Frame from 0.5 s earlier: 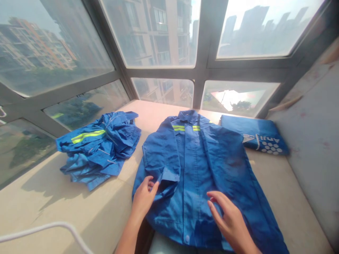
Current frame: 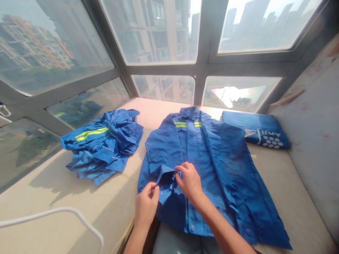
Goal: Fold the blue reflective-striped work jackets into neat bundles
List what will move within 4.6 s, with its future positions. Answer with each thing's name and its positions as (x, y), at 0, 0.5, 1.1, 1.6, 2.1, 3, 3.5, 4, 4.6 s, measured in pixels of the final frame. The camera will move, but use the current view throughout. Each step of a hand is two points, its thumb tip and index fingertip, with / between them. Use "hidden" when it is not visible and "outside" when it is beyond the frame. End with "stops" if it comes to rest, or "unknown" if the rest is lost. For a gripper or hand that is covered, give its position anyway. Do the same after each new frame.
blue reflective-striped work jacket: (202, 168) (201, 168) (202, 167) (202, 168) (202, 167) (201, 169) (200, 168) (198, 166) (188, 161)
right hand: (177, 173)/(174, 171) (164, 210)/(160, 208) (187, 209)/(173, 197) (168, 231)/(162, 216) (159, 218)/(154, 203) (144, 214)/(148, 192) (155, 200)/(154, 185) (152, 189)/(156, 174) (179, 178)/(176, 169)

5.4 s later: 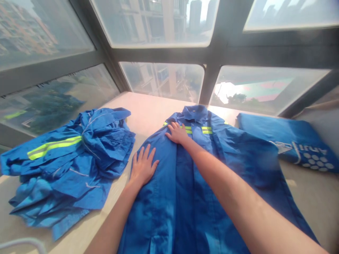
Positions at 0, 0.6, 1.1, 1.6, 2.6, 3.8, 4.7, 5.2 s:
blue reflective-striped work jacket: (197, 180) (197, 180) (197, 180) (197, 180) (194, 201) (197, 205) (195, 206) (190, 208)
left hand: (156, 161)/(155, 149) (149, 162)/(146, 151) (148, 161)/(146, 151) (173, 206)/(175, 187) outside outside outside outside
right hand: (166, 133)/(169, 126) (220, 143)/(216, 134) (212, 140)/(213, 132) (247, 152)/(246, 141) outside/(291, 238) outside/(305, 252) (273, 163)/(263, 162) (228, 138)/(234, 134)

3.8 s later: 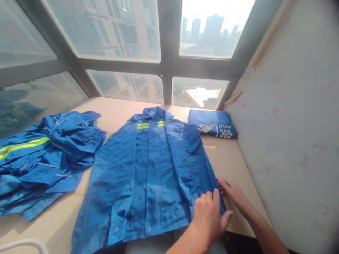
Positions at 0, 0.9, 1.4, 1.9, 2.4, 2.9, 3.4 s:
blue reflective-striped work jacket: (153, 171) (151, 173) (146, 173) (149, 174) (143, 178) (143, 177) (150, 165)
left hand: (232, 216)/(219, 195) (209, 201)/(214, 186) (187, 204)/(196, 193) (196, 208)/(203, 197) (158, 217)/(165, 208) (155, 208)/(160, 206) (180, 187)/(180, 173)
right hand: (217, 179)/(213, 183) (197, 137)/(197, 139) (175, 126)/(180, 124) (179, 134)/(179, 131) (153, 135)/(154, 130) (155, 144)/(152, 138) (161, 137)/(159, 131)

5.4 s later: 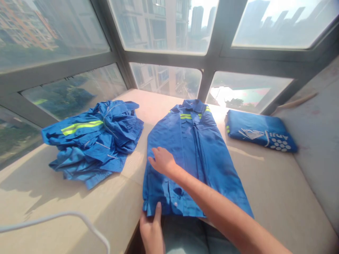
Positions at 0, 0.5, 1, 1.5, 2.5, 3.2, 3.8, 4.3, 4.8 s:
blue reflective-striped work jacket: (191, 161) (190, 161) (200, 158) (200, 158) (203, 160) (202, 156) stops
left hand: (158, 202)/(149, 197) (160, 205)/(152, 204) (195, 210)/(205, 194) (191, 211)/(207, 197) (205, 213)/(209, 201) (209, 200)/(210, 188) (215, 200)/(216, 178) (214, 196)/(216, 179) (213, 200)/(215, 178)
right hand: (149, 159)/(152, 154) (149, 135)/(148, 134) (190, 120)/(188, 121) (192, 127)/(190, 127) (194, 131)/(193, 131) (189, 133)/(186, 131) (175, 124)/(177, 117) (173, 115)/(175, 109) (207, 123)/(206, 116)

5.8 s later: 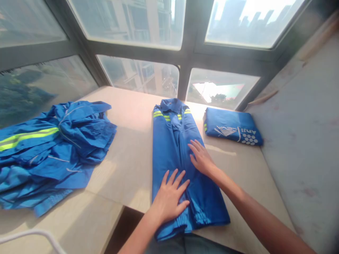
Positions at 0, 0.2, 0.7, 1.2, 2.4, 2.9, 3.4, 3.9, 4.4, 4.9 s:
blue reflective-striped work jacket: (181, 159) (181, 159) (181, 159) (181, 160) (183, 166) (184, 176) (186, 171) (183, 171) (187, 171) (182, 160)
left hand: (188, 204)/(191, 181) (187, 203)/(191, 181) (181, 198)/(185, 180) (170, 220)/(177, 211) (174, 221)/(181, 213) (188, 195)/(196, 182) (159, 158)/(166, 163) (153, 169)/(150, 163) (160, 176)/(155, 167) (157, 157)/(154, 152)
right hand: (192, 155)/(188, 145) (201, 186)/(194, 174) (198, 194)/(193, 184) (202, 214)/(195, 206) (187, 236)/(180, 225) (196, 252)/(198, 248) (186, 147)/(184, 146) (207, 159)/(206, 159) (215, 165)/(210, 156) (203, 152)/(201, 148)

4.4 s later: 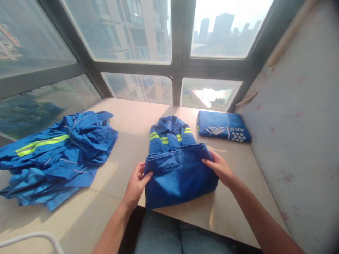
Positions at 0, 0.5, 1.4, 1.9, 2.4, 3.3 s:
blue reflective-striped work jacket: (179, 166) (176, 159) (176, 160) (176, 160) (178, 171) (178, 189)
left hand: (153, 169)/(150, 163) (153, 157)/(151, 153) (173, 164)/(175, 152) unknown
right hand: (202, 158)/(199, 152) (195, 150)/(193, 147) (178, 157)/(176, 148) (178, 186)/(174, 170) (193, 168)/(185, 163) (204, 187)/(195, 179)

